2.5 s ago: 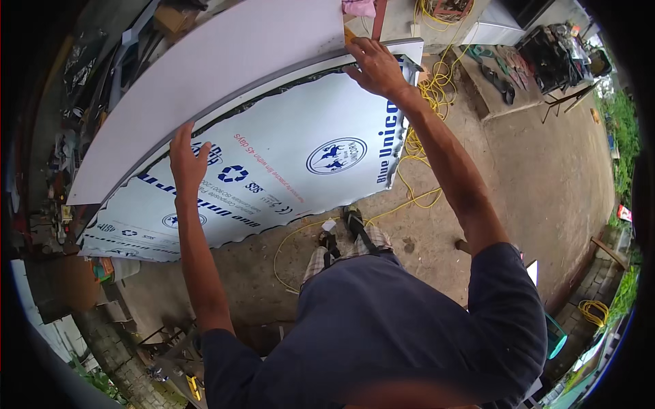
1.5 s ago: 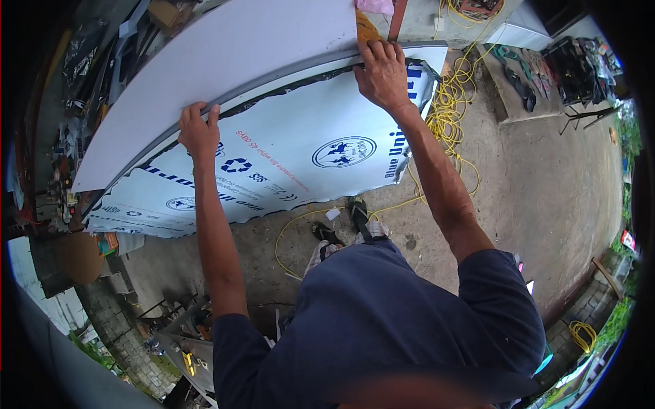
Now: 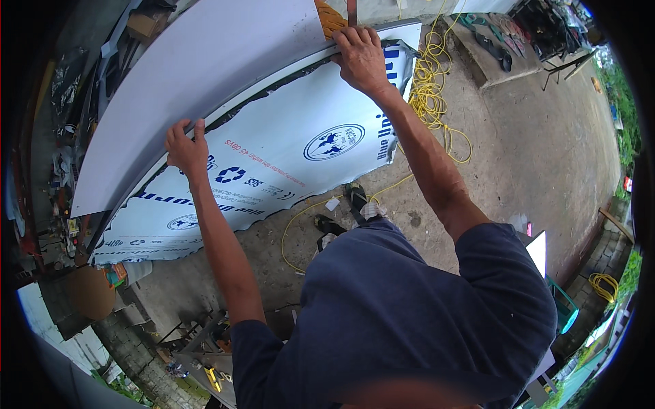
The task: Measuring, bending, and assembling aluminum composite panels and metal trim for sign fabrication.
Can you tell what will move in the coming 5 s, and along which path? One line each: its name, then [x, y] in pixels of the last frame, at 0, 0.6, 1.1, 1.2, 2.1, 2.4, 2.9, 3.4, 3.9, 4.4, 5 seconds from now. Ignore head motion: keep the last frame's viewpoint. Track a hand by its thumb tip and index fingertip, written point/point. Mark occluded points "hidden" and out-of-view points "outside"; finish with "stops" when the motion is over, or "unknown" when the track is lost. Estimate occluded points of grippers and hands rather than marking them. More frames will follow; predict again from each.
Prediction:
Blue Unicorn aluminum composite panel: [223, 194] [221, 195] [221, 194] [221, 193] [218, 189] [217, 190] [219, 188] [209, 189] stops
right hand: [337, 55]/[335, 36] [337, 55]/[336, 36] [339, 53]/[336, 36] [339, 52]/[336, 36] [332, 47]/[331, 30] [329, 47]/[328, 24] [326, 52]/[326, 24] [328, 50]/[325, 22] [339, 45]/[325, 20] [342, 41]/[333, 17] [205, 115]/[190, 104]

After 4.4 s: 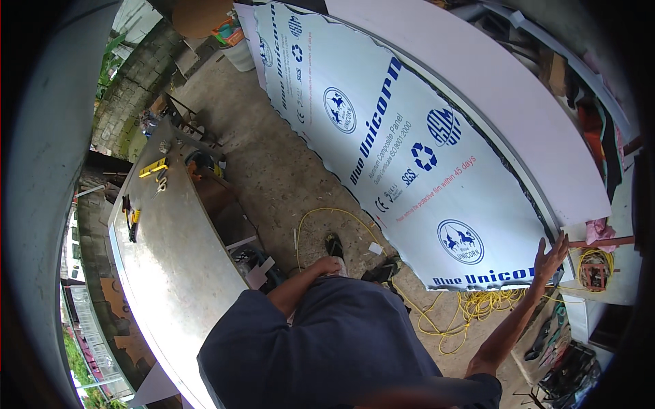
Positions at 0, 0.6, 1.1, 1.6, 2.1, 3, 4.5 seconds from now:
Blue Unicorn aluminum composite panel: [370, 121] [370, 121] [370, 121] [370, 121] [369, 131] [372, 183] [418, 185]
left hand: [340, 271]/[338, 269] [315, 236]/[315, 232] [311, 214]/[311, 210] [346, 96]/[346, 79] [360, 48]/[367, 31] [328, 72]/[324, 57] [402, 113]/[405, 98]
right hand: [548, 239]/[565, 230] [491, 144]/[499, 128] [450, 99]/[457, 85] [446, 92]/[458, 87] [443, 78]/[453, 89] [426, 150]/[440, 150] [512, 223]/[518, 215]

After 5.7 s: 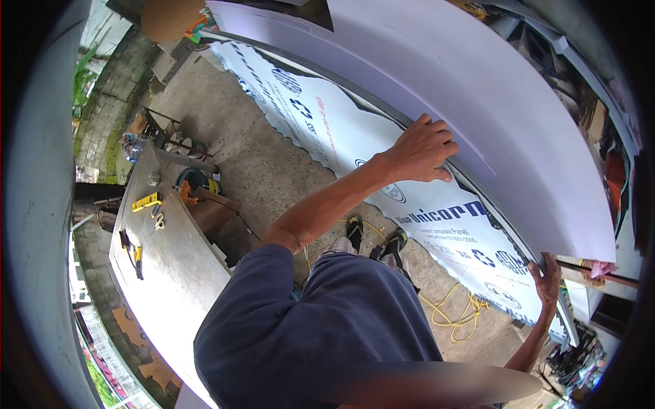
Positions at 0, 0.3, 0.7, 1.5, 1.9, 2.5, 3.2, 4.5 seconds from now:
Blue Unicorn aluminum composite panel: [409, 199] [419, 199] [416, 192] [428, 176] stops
left hand: [446, 181]/[446, 155] [447, 171]/[453, 144] [447, 163]/[455, 139] [341, 256]/[340, 255] [302, 279]/[303, 275] [287, 281]/[292, 283] [295, 261]/[298, 262] [316, 265]/[312, 264]
right hand: [530, 262]/[541, 254] [534, 260]/[546, 250] [537, 261]/[549, 250] [427, 292]/[426, 293] [411, 286]/[409, 288] [328, 207]/[332, 207] [334, 229]/[342, 223] [317, 208]/[329, 208]

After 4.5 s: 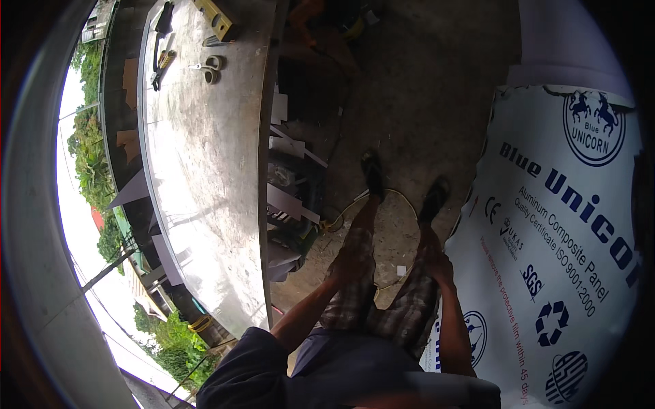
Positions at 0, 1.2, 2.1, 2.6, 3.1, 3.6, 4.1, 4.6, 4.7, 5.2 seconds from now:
left hand: [363, 262]/[362, 252] outside outside outside outside outside outside outside outside outside
right hand: [430, 252]/[435, 255] [518, 139]/[514, 142] unknown

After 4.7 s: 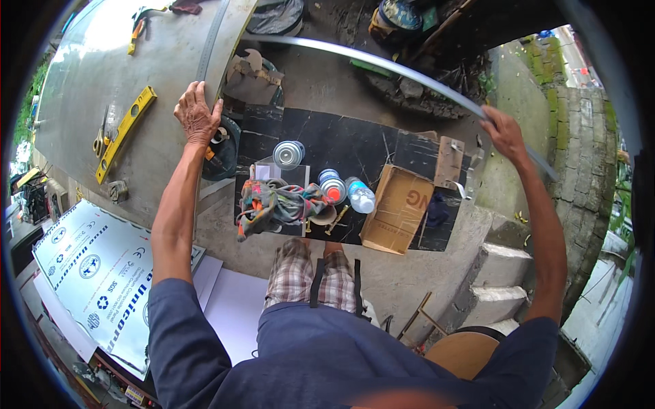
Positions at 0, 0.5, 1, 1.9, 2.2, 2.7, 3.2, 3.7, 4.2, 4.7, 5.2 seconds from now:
long aluminum trim strip: [317, 45] [365, 110] [472, 195] [499, 234] [501, 242] [499, 251] [521, 235] [433, 256] [136, 365] [55, 269] [44, 214]
blue plastic tie string: hidden hidden [329, 85] [464, 158] [479, 183] [482, 198] [508, 170] [379, 117] [72, 233] [42, 190] [43, 160]
left hand: [218, 99]/[203, 81] [313, 47]/[301, 54] [411, 104]/[410, 101] [506, 241]/[504, 240] [510, 270]/[508, 267] [507, 287]/[503, 281] [519, 286]/[516, 281] [470, 289]/[465, 278] [205, 298]/[196, 274] [100, 211]/[103, 203] [84, 178]/[88, 176]
right hand: [483, 118]/[484, 107] [522, 207]/[525, 191] [548, 266]/[552, 255] [525, 346]/[529, 340] [519, 356]/[520, 355] [508, 360]/[509, 359] [499, 343]/[500, 342] [488, 315]/[491, 311] [388, 338]/[396, 335] [281, 299]/[291, 297] [195, 276]/[205, 278]

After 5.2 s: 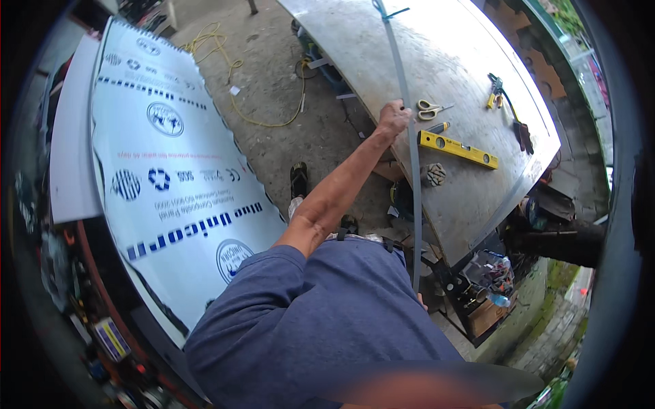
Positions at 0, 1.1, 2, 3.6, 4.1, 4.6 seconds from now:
long aluminum trim strip: [397, 61] [368, 48] [365, 31] stops
blue plastic tie string: [386, 15] [368, 22] stops
left hand: [409, 111]/[410, 113] [358, 36]/[350, 24] [362, 25]/[367, 10] [359, 17]/[359, 16] [362, 20]/[365, 17] [367, 20]/[368, 14]
right hand: [405, 285]/[409, 291] [361, 192]/[371, 198] [368, 18]/[372, 22] [369, 22]/[367, 20] [369, 15]/[365, 24] [372, 17]/[367, 22]

